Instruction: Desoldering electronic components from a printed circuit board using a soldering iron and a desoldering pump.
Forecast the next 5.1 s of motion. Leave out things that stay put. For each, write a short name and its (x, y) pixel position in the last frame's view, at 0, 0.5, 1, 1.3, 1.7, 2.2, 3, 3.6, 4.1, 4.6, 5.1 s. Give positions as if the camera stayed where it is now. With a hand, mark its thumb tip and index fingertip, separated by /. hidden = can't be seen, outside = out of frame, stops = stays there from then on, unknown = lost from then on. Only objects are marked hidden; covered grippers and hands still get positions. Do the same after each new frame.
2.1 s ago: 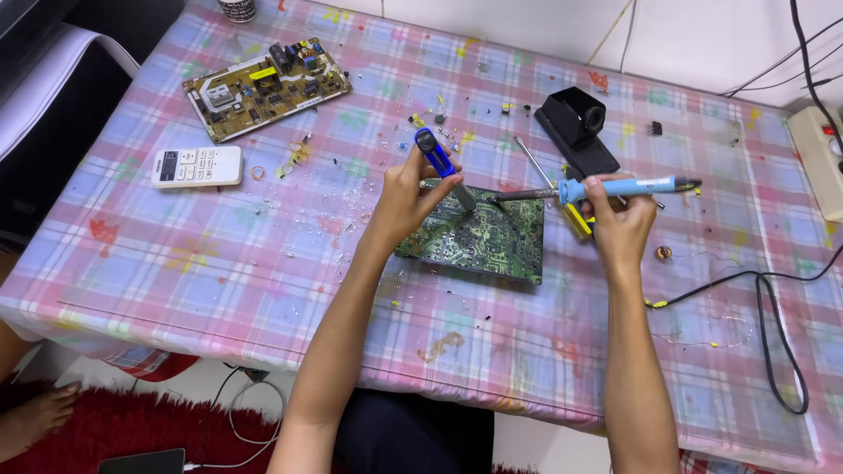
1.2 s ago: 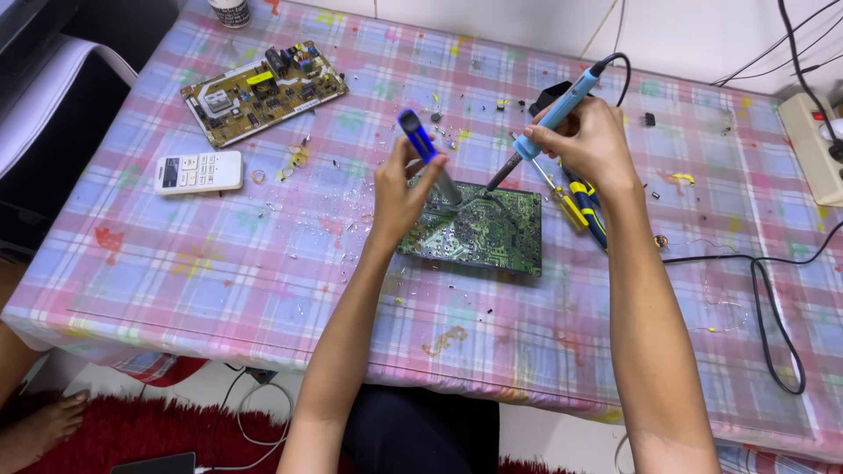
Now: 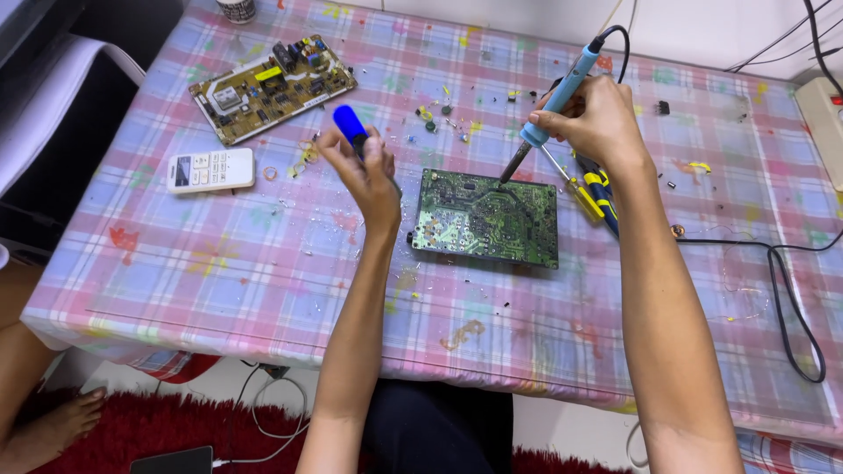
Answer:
light blue soldering iron: (552, 109) (571, 123) (609, 170) (606, 183) (622, 184) (609, 187) (563, 133) (558, 127) (550, 122) (547, 121) (564, 126)
blue and grey desoldering pump: (364, 147) (451, 151) (464, 161) (466, 160) (488, 163) (424, 143) (437, 148) stops
left hand: (374, 139)/(355, 137) (470, 161)/(451, 129) (477, 168)/(465, 148) (480, 170)/(469, 150) (503, 177)/(497, 163) (441, 145)/(427, 131) (453, 155)/(441, 138) stops
right hand: (531, 118)/(538, 116) (557, 125)/(559, 122) (600, 163)/(600, 161) (599, 173)/(602, 172) (628, 174)/(630, 176) (608, 177)/(610, 177) (546, 141)/(548, 137) (540, 135)/(544, 129) (531, 130)/(537, 128) (529, 131)/(532, 128) (551, 125)/(553, 124)

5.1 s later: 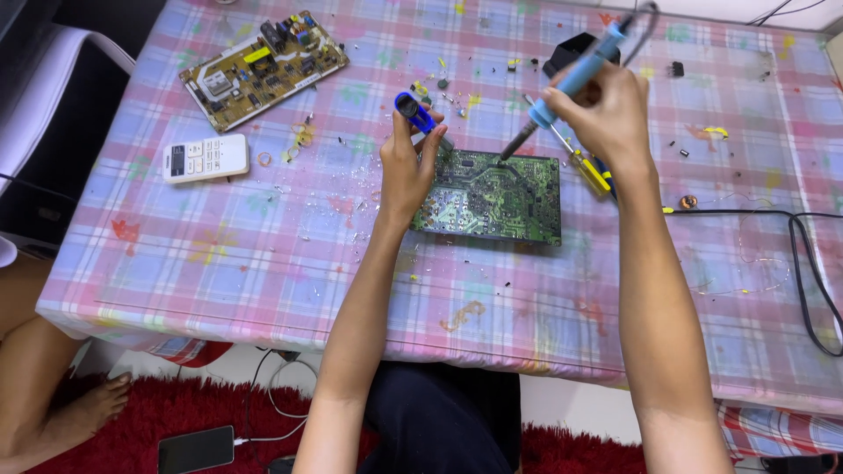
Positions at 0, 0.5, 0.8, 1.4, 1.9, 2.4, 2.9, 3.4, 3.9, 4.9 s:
light blue soldering iron: (564, 92) (651, 158) (683, 170) (676, 173) (675, 176) (658, 170) (617, 172) (615, 170) (563, 109) (549, 108)
blue and grey desoldering pump: (423, 121) (393, 112) (391, 117) (386, 123) (392, 132) (436, 134) (442, 136) (441, 139) (443, 138) (367, 132)
left hand: (442, 129)/(429, 111) (408, 117)/(398, 106) (406, 116)/(395, 104) (399, 115)/(390, 105) (406, 123)/(397, 113) (448, 136)/(439, 115) (459, 139)/(445, 122) (458, 140)/(443, 123) (461, 142)/(447, 125) (358, 121)/(383, 139)
right hand: (549, 92)/(551, 90) (662, 141)/(661, 152) (688, 161)/(682, 161) (678, 163)/(671, 162) (673, 163)/(669, 170) (663, 155)/(659, 163) (614, 153)/(609, 161) (610, 153)/(606, 162) (544, 110)/(548, 105) (530, 115)/(534, 108)

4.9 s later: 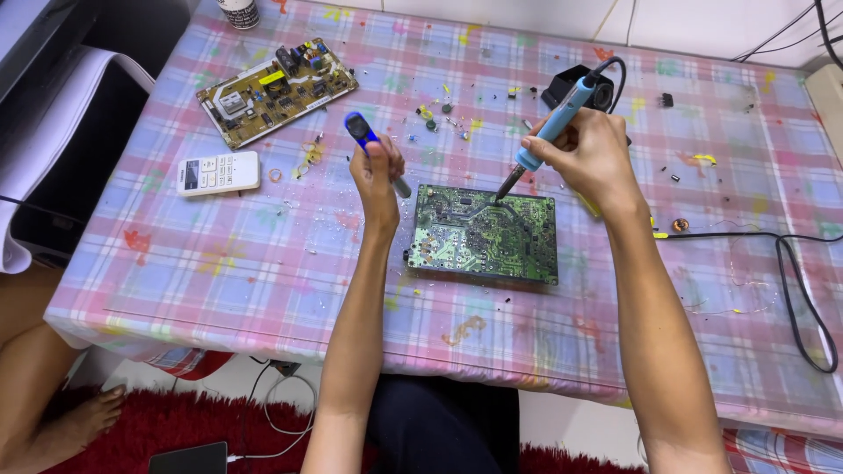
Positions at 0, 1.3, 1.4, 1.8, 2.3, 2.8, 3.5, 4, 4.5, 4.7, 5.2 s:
light blue soldering iron: (547, 136) (589, 145) (600, 159) (604, 188) (608, 191) (599, 169) (549, 135) (544, 128) (603, 179) (604, 184) (606, 187)
blue and grey desoldering pump: (377, 154) (455, 161) (457, 163) (460, 166) (443, 154) (418, 143) (398, 141) (381, 143) (365, 145) (384, 163) (403, 157)
left hand: (369, 144)/(391, 160) (470, 170)/(456, 148) (473, 173)/(459, 150) (473, 176)/(463, 158) (465, 161)/(453, 149) (440, 148)/(425, 136) (415, 138)/(404, 130) (398, 132)/(380, 118) (375, 132)/(382, 137) (393, 166)/(403, 176) (410, 157)/(388, 158)
right hand: (529, 141)/(533, 135) (573, 145)/(576, 139) (588, 155)/(588, 153) (599, 180)/(601, 179) (610, 177)/(610, 181) (587, 159)/(591, 162) (529, 152)/(530, 142) (524, 141)/(532, 132) (601, 169)/(600, 171) (599, 174)/(601, 173) (603, 176)/(607, 176)

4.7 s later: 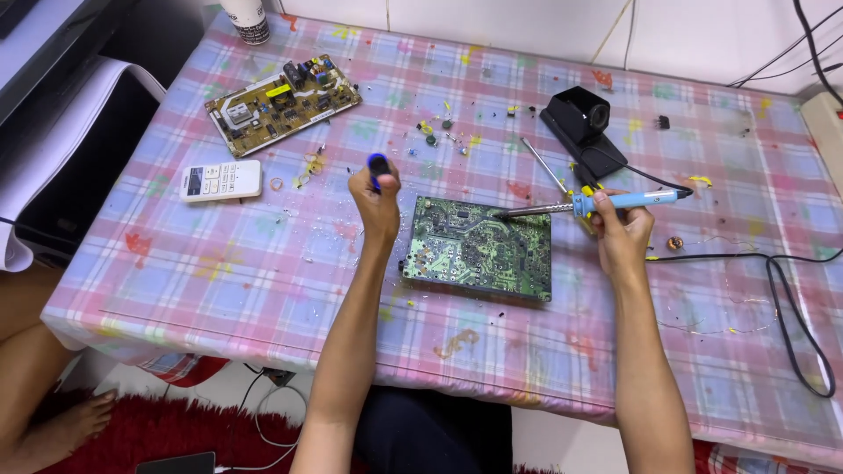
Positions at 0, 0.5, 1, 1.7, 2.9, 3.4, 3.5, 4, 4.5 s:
light blue soldering iron: (599, 203) (601, 206) (599, 201) (590, 179) (604, 213) (601, 212) (599, 209) (542, 158) (527, 141)
blue and grey desoldering pump: (381, 175) (400, 171) (437, 160) (454, 174) (433, 170) (437, 169) (431, 164) (407, 161) (372, 164)
left hand: (388, 178)/(400, 189) (407, 170)/(386, 170) (455, 169)/(441, 143) (466, 182)/(455, 164) (456, 175)/(443, 163) (460, 173)/(445, 163) (455, 173)/(439, 161) (423, 160)/(410, 151) (391, 155)/(383, 154)
right hand: (594, 193)/(597, 192) (598, 195)/(602, 195) (592, 194)/(595, 192) (575, 178)/(581, 172) (602, 199)/(603, 203) (597, 198)/(597, 202) (588, 197)/(593, 200) (522, 177)/(526, 164) (507, 160)/(514, 145)

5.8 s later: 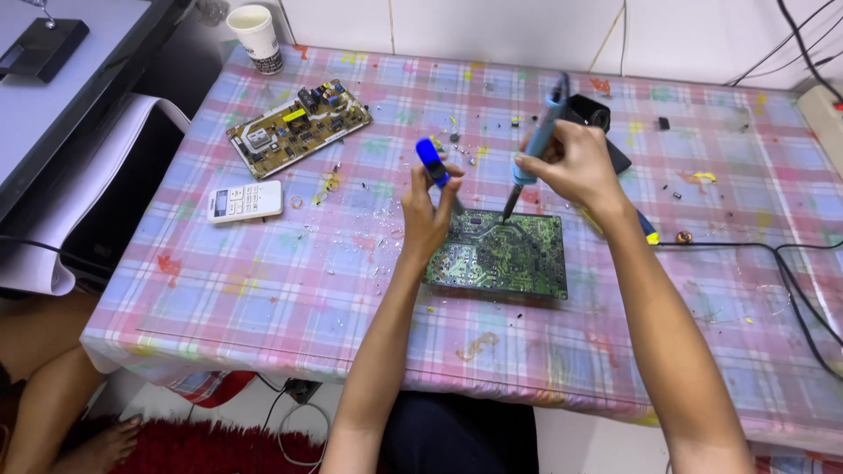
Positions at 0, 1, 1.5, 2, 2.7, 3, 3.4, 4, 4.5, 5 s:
light blue soldering iron: (535, 147) (618, 203) (618, 205) (610, 206) (546, 162) (534, 148) (575, 174) stops
blue and grey desoldering pump: (439, 174) (485, 194) (491, 194) (454, 176) (442, 172) (414, 157) (428, 164) stops
left hand: (459, 178)/(447, 160) (501, 204)/(493, 186) (507, 203)/(499, 188) (475, 184)/(463, 172) (465, 180)/(451, 167) (431, 166)/(414, 155) (444, 180)/(427, 166) stops
right hand: (511, 168)/(535, 161) (619, 192)/(623, 194) (620, 190)/(624, 193) (612, 193)/(616, 195) (532, 161)/(545, 159) (515, 151)/(526, 150) (561, 171)/(562, 167) (566, 168)/(570, 164) stops

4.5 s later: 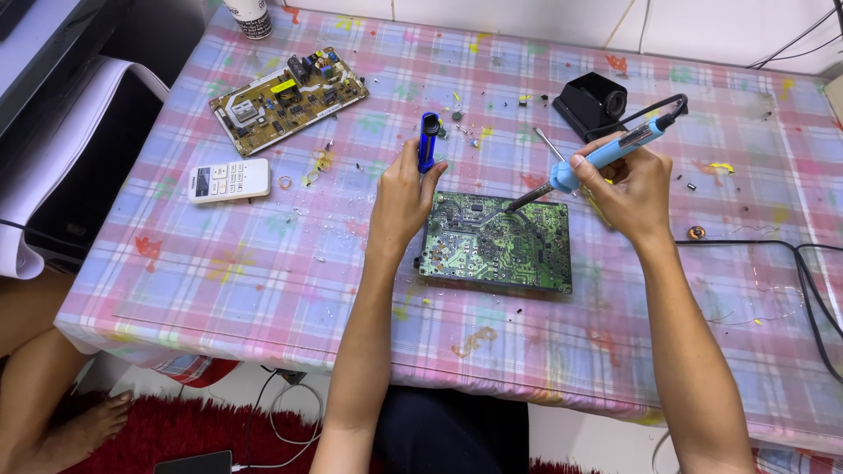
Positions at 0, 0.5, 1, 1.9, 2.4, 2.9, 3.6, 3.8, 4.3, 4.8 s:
light blue soldering iron: (587, 163) (592, 163) (589, 163) (577, 143) (558, 138) (561, 133) (551, 130) (542, 143) (620, 191) (621, 204)
blue and grey desoldering pump: (427, 147) (428, 147) (427, 147) (425, 147) (386, 152) (385, 178) (375, 162) (415, 154) (459, 174) (463, 175)
left hand: (444, 165)/(427, 145) (443, 164)/(427, 145) (443, 165)/(427, 145) (443, 164)/(427, 146) (403, 143)/(392, 140) (337, 169)/(389, 186) (384, 150)/(368, 136) (433, 152)/(421, 132) (478, 180)/(461, 161) (480, 180)/(464, 162)
right hand: (578, 158)/(580, 151) (580, 154)/(585, 150) (579, 156)/(583, 149) (565, 149)/(569, 142) (540, 139)/(546, 141) (544, 144)/(551, 134) (530, 138)/(540, 131) (520, 154)/(528, 147) (616, 182)/(616, 185) (620, 189)/(623, 191)

